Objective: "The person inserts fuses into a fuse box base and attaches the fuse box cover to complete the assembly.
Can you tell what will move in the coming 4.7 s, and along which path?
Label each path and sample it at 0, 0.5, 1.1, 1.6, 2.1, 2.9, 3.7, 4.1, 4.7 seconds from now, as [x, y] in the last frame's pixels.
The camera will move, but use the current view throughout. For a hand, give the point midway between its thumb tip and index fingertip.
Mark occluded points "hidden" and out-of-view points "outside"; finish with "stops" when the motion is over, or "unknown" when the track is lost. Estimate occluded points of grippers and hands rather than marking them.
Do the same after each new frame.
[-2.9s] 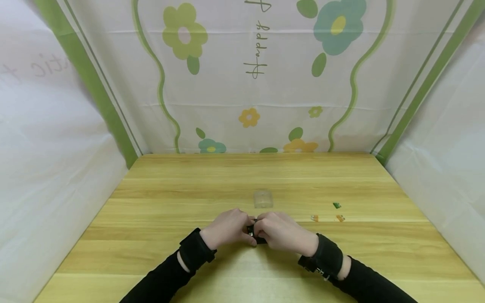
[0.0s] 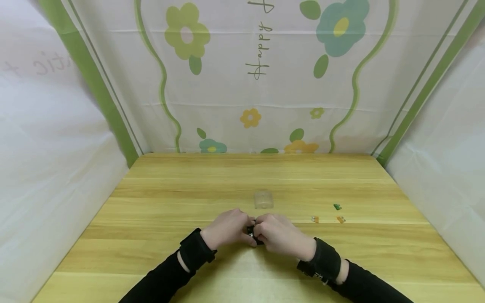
right hand: [262, 239] [260, 240] [260, 240] [261, 240] [261, 240] [261, 240] [258, 239] [264, 229] [279, 223]

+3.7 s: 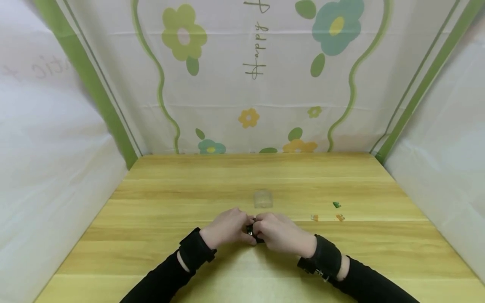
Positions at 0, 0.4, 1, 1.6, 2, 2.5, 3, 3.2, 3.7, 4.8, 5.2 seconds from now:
right hand: [257, 239] [263, 228] [278, 222] [304, 207] [311, 217] [316, 221] [314, 222] [313, 222] stops

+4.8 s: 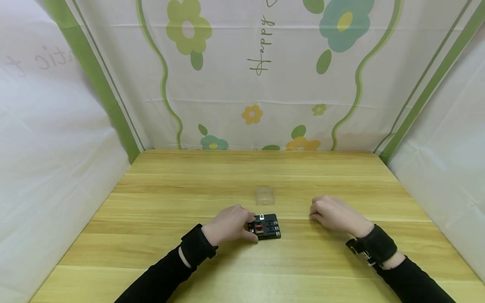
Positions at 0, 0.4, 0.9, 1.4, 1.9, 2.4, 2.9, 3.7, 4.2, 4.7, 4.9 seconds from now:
orange blade fuse: hidden hidden hidden hidden [307, 206] [304, 206] [300, 208] [294, 210] [286, 211] [278, 211] [276, 211]
right hand: [313, 220] [313, 220] [312, 216] [311, 211] [308, 208] [306, 208] [303, 210] [296, 214] [288, 214] [281, 214] [278, 215]

